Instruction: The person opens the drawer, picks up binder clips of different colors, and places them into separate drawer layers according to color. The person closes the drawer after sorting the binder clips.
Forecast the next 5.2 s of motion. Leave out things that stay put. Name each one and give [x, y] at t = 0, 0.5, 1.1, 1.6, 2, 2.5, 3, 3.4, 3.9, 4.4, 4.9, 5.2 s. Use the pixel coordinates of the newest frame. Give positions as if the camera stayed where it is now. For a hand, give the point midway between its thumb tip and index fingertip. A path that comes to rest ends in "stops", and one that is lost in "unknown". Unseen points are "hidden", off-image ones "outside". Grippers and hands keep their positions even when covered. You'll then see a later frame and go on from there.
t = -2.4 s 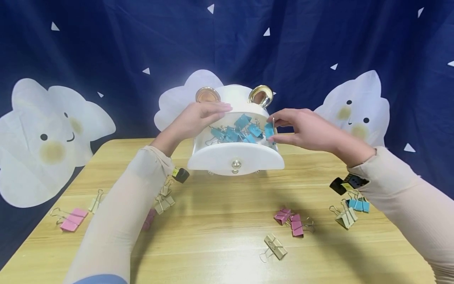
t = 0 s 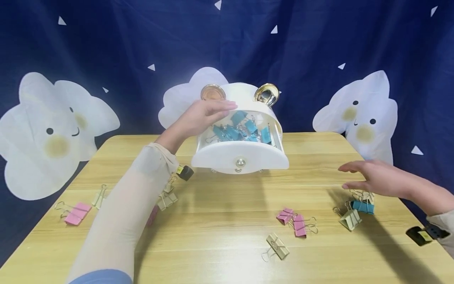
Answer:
blue binder clip: [363, 207] [363, 207] [360, 204] [353, 202] [352, 202] [348, 197] [349, 196] [344, 193] [326, 164] [300, 137] [274, 131] [264, 126]
right hand: [341, 178] [363, 197] [361, 203] [353, 198] [352, 194] [343, 203] [352, 193] [342, 193] [324, 166] [297, 139] [273, 131] [262, 127]

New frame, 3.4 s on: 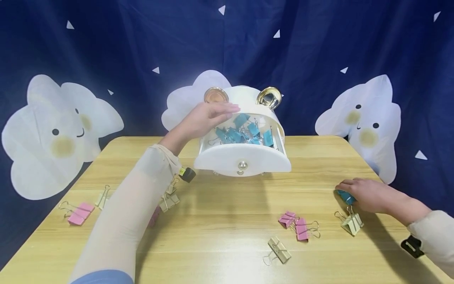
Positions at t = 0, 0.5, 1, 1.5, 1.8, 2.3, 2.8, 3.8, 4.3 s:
blue binder clip: [346, 196] [328, 167] [302, 140] [276, 133] [266, 128] [266, 124] [273, 141] [268, 141] [268, 142]
right hand: [344, 197] [326, 169] [299, 142] [275, 133] [264, 130] [263, 126] [270, 135] [268, 137] [265, 144]

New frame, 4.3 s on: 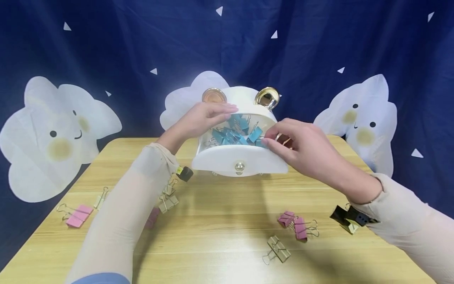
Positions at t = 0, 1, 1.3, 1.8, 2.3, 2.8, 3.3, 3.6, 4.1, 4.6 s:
white arched drawer with gold knob: [240, 151] [241, 152] [241, 147] [241, 141] [240, 139] [241, 135] [241, 130] stops
right hand: [264, 144] [235, 170] [237, 160] [238, 149] [238, 143] [239, 137] [239, 130] [239, 134] [240, 131] [245, 145]

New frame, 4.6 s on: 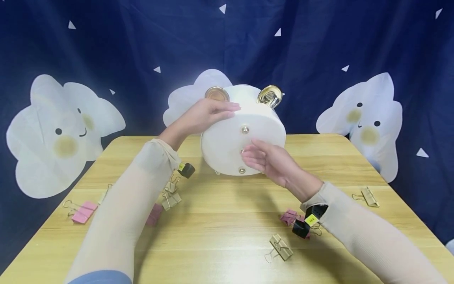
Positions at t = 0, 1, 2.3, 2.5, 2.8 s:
white rectangular drawer with gold knob: [243, 151] [243, 152] [246, 167] stops
right hand: [248, 144] [238, 152] [240, 185] [250, 192] [267, 209]

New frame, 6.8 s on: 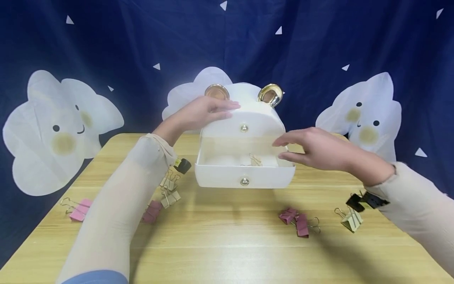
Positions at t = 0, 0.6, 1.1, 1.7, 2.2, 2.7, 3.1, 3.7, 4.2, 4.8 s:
pale yellow binder clip: [352, 221] [352, 221] [352, 221] [351, 220] [349, 215] [343, 189] [331, 172] [305, 147] [273, 144] [266, 157]
right hand: [277, 153] [319, 178] [344, 194] [349, 213] [345, 215] [339, 197] [329, 179] [302, 152] [273, 149] [265, 157]

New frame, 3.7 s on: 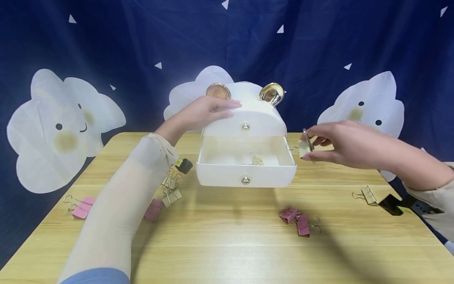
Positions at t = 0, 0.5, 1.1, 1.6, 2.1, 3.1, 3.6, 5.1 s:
pale yellow binder clip: [306, 146] [274, 143] [267, 156] [267, 159] stops
pale yellow binder clip: [369, 196] [369, 196] [369, 196] [369, 196] [369, 196] [369, 196] [368, 194] [313, 145]
right hand: [303, 151] [274, 148] [266, 157] [272, 151] [300, 145] [361, 184] [366, 195] [312, 147]

